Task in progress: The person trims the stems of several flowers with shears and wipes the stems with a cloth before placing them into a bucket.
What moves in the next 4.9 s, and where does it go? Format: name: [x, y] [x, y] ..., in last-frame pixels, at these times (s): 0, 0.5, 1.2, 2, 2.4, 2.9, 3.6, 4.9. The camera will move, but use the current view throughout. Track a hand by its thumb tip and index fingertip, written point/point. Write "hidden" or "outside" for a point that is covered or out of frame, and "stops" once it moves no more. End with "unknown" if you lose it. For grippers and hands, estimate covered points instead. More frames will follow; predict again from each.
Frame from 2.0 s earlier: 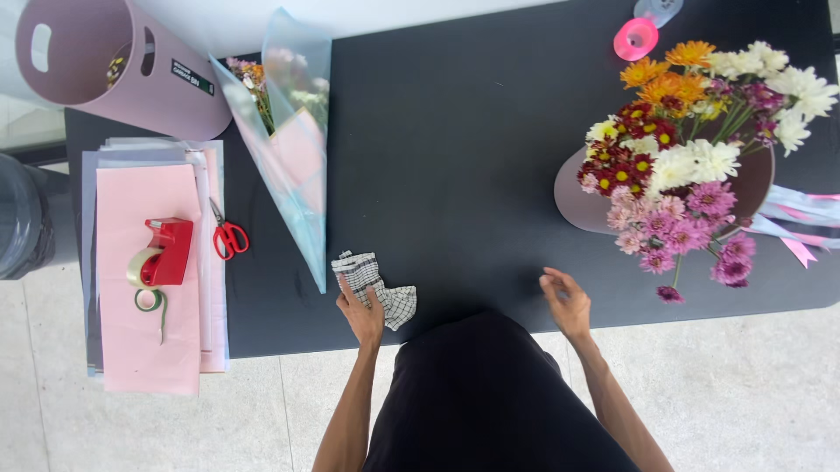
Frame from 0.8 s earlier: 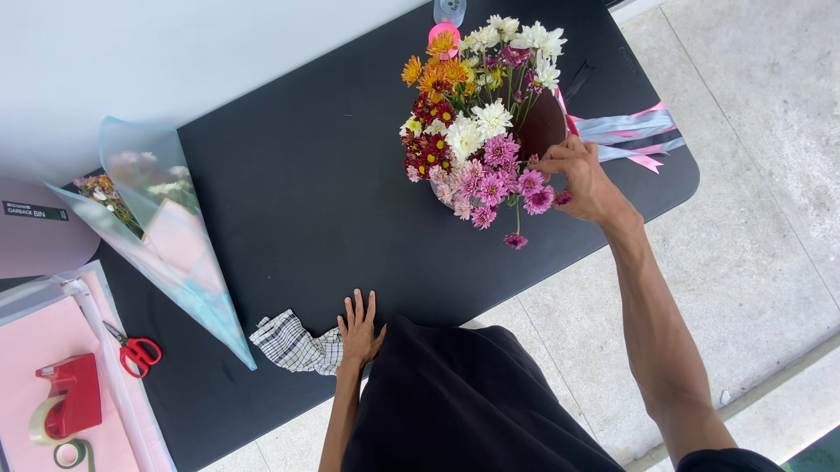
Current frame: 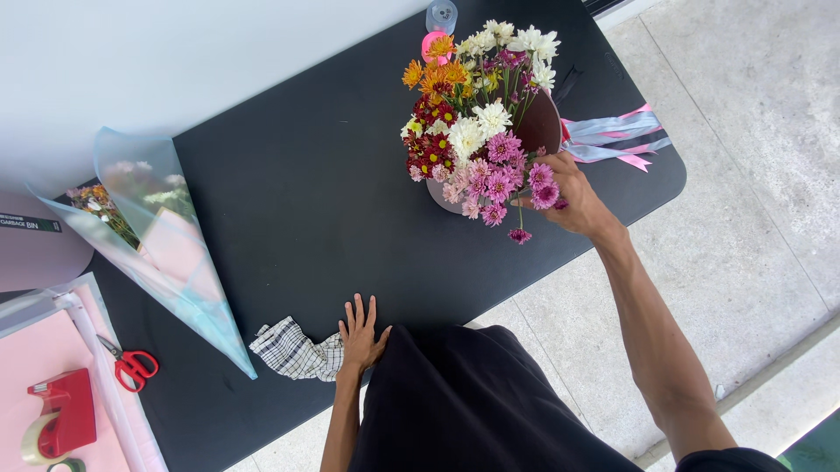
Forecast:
black and white checkered cloth: [297, 354] [297, 354] [297, 354] [297, 354] [297, 354] [297, 354] [297, 354] [407, 305]
pink chrysanthemum stem with buds: [538, 199] [557, 188] [648, 155] [731, 154] [745, 169] [712, 155] [740, 144] [772, 106]
left hand: [393, 328]/[376, 296] [389, 329]/[371, 299] [393, 323]/[373, 295] [396, 321]/[372, 294] [396, 321]/[372, 295] [412, 310]/[390, 288] [318, 349]/[267, 368] [416, 278]/[413, 262]
right hand: [540, 209]/[528, 197] [538, 194]/[535, 184] [619, 143]/[591, 152] [694, 137]/[721, 130] [748, 157]/[750, 172] [688, 144]/[706, 151] [709, 129]/[733, 139] [781, 71]/[820, 78]

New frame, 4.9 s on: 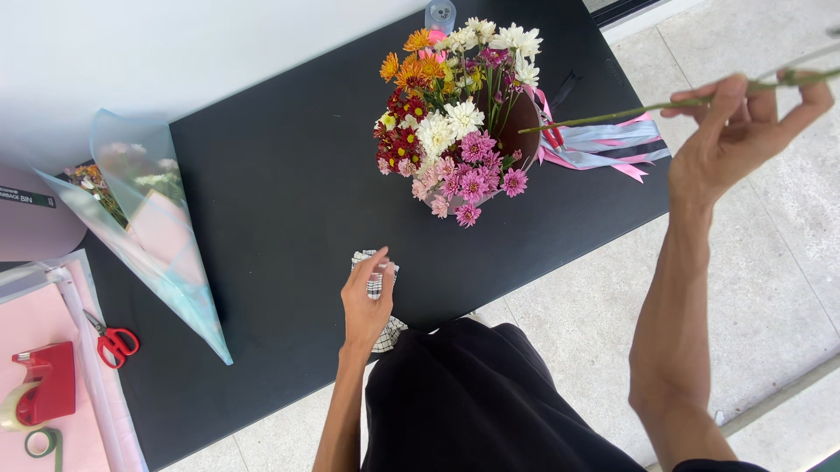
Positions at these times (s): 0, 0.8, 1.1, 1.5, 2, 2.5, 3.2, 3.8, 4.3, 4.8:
black and white checkered cloth: [378, 295] [390, 311] [390, 311] [390, 311] [390, 311] [390, 311] [377, 306] [631, 249] [388, 263] [423, 299]
pink chrysanthemum stem with buds: [722, 96] [317, 129] [373, 112] [378, 126] [364, 136] [355, 138] [330, 153] [340, 131] [358, 135] [325, 156]
left hand: [388, 269]/[388, 252] [329, 114]/[331, 92] [377, 100]/[380, 81] [380, 114]/[383, 97] [366, 124]/[368, 108] [357, 128]/[359, 112] [332, 139]/[338, 119] [337, 118]/[359, 95] [365, 122]/[385, 118] [328, 150]/[350, 136]
right hand: [755, 67]/[794, 75] [415, 117]/[496, 37] [440, 152]/[495, 77] [453, 165]/[509, 97] [438, 178]/[482, 111] [406, 252]/[412, 227] [385, 299]/[378, 290] [568, 277]/[555, 244] [400, 236]/[394, 215] [418, 274]/[409, 267]

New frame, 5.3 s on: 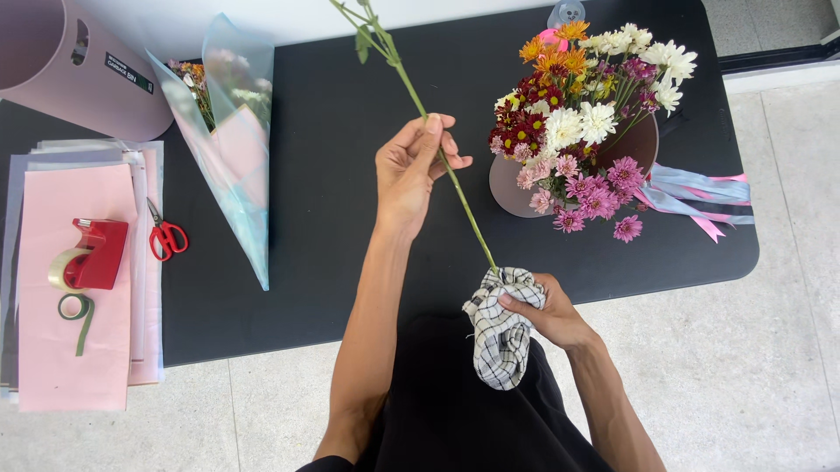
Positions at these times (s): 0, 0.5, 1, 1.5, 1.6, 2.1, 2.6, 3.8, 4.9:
black and white checkered cloth: [503, 325] [530, 259] [544, 261] stops
pink chrysanthemum stem with buds: [411, 92] [425, 149] [399, 159] [395, 126] [398, 121] [408, 115] [406, 116] [278, 178] [275, 215]
red-handled shears: [164, 233] [164, 233] [164, 233] [164, 233] [170, 232] [188, 239] [363, 223] [484, 269] [457, 292]
left hand: [438, 123]/[456, 123] [435, 169]/[435, 162] [401, 191]/[403, 184] [186, 241]/[168, 241] [190, 240]/[161, 246] [211, 242]/[183, 252] [375, 241]/[357, 220] [315, 190]/[335, 174] [312, 218]/[333, 214]
right hand: [510, 293]/[505, 288] [530, 254]/[573, 236] [408, 230]/[403, 233] [398, 197]/[390, 193] [400, 195]/[391, 190] [406, 191]/[396, 181] [434, 190]/[435, 176] [473, 271]/[459, 248] [450, 342]/[445, 273]

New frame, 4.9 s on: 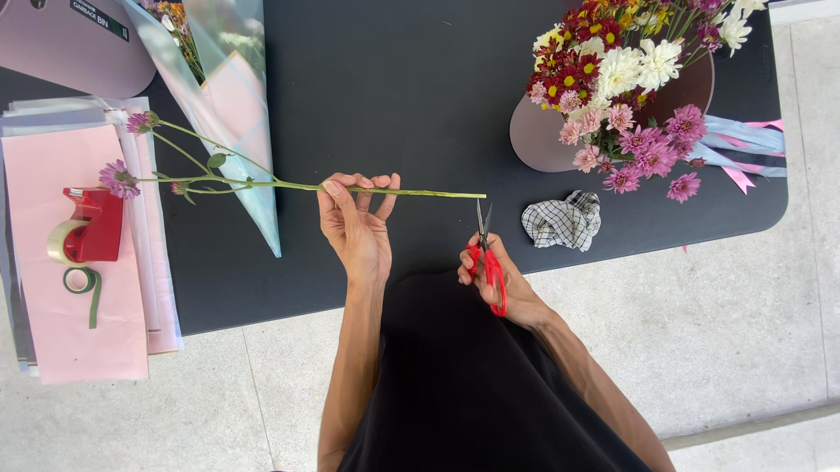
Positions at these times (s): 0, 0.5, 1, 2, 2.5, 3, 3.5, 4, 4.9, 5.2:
pink chrysanthemum stem with buds: [291, 185] [298, 186] [323, 163] [382, 77] [386, 78] stops
red-handled shears: [487, 260] [476, 231] [468, 222] [493, 236] [495, 237] [512, 246] [501, 252] [518, 252] stops
magenta multi-bloom flower stem: [702, 26] [702, 26] [702, 26] [702, 26] [702, 26] [702, 26] [702, 26] [702, 26] [737, 39] [777, 31]
left hand: [331, 185]/[353, 180] [338, 187]/[359, 186] [361, 169]/[379, 174] [388, 97]/[389, 100] [394, 105]/[386, 110] [519, 178]/[518, 183] [500, 255]/[495, 248] [497, 274]/[491, 252] [491, 270]/[486, 252] [509, 259]/[504, 243]
right hand: [479, 309]/[469, 237] [469, 230]/[459, 223] [457, 211]/[452, 217] [482, 246]/[502, 236] [484, 246]/[504, 235] [503, 257]/[520, 238] [494, 261]/[511, 247] [724, 116]/[724, 121] [727, 73]/[724, 81] [785, 56]/[780, 61]

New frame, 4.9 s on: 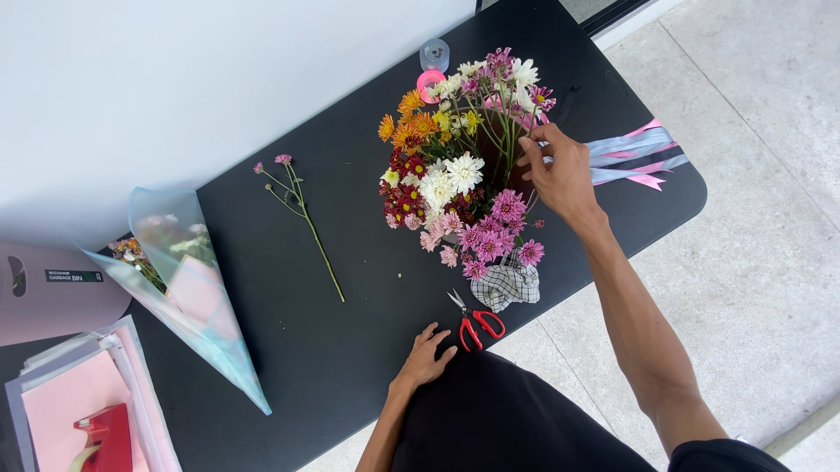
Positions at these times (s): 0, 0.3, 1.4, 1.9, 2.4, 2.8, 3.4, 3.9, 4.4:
magenta multi-bloom flower stem: [516, 118] [522, 115] [538, 111] [555, 102] [548, 98] [509, 48] [360, 80] [345, 130] [352, 135]
left hand: [453, 349]/[447, 331] [448, 341]/[447, 324] [494, 85]/[492, 72] [481, 107]/[492, 76] [472, 100]/[472, 72] [487, 124]/[498, 68] [398, 98]/[402, 85] [385, 138]/[390, 124] [387, 140]/[389, 126]
right hand: [522, 143]/[526, 147] [535, 130]/[538, 131] [502, 106]/[509, 87] [528, 85]/[526, 87] [519, 82]/[517, 77] [521, 33]/outside [510, 125]/[544, 68] [446, 202]/[477, 137] [464, 186]/[504, 124]

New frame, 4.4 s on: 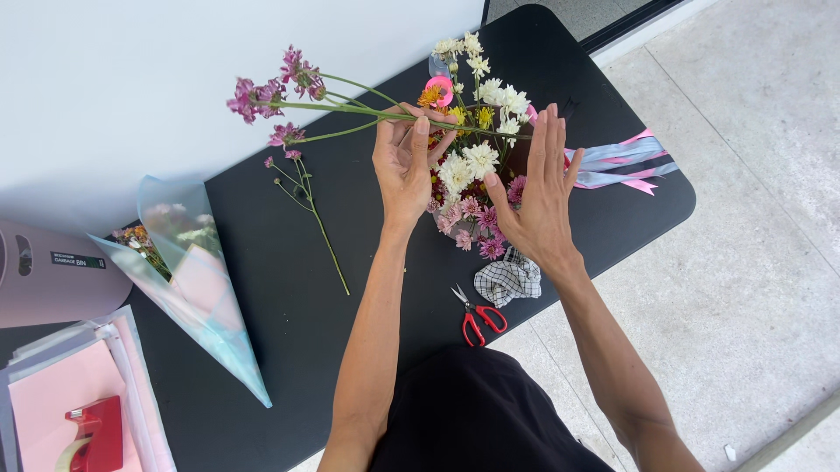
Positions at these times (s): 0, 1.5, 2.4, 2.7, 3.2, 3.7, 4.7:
red-handled shears: [476, 316] [467, 315] [451, 298] [439, 302] [434, 301] [437, 295] [452, 287]
magenta multi-bloom flower stem: [387, 115] [313, 239] [315, 272] [308, 283] [301, 295] [310, 293] [322, 284]
left hand: [422, 119]/[425, 106] [306, 243]/[303, 231] [329, 268]/[309, 268] [322, 279]/[300, 276] [319, 290]/[296, 280] [332, 289]/[309, 277] [342, 281]/[320, 268]
right hand: [489, 168]/[530, 111] [479, 328]/[484, 298] [456, 316]/[453, 294] [435, 329]/[427, 294] [442, 309]/[429, 297] [445, 293]/[430, 290] [451, 289]/[441, 286]

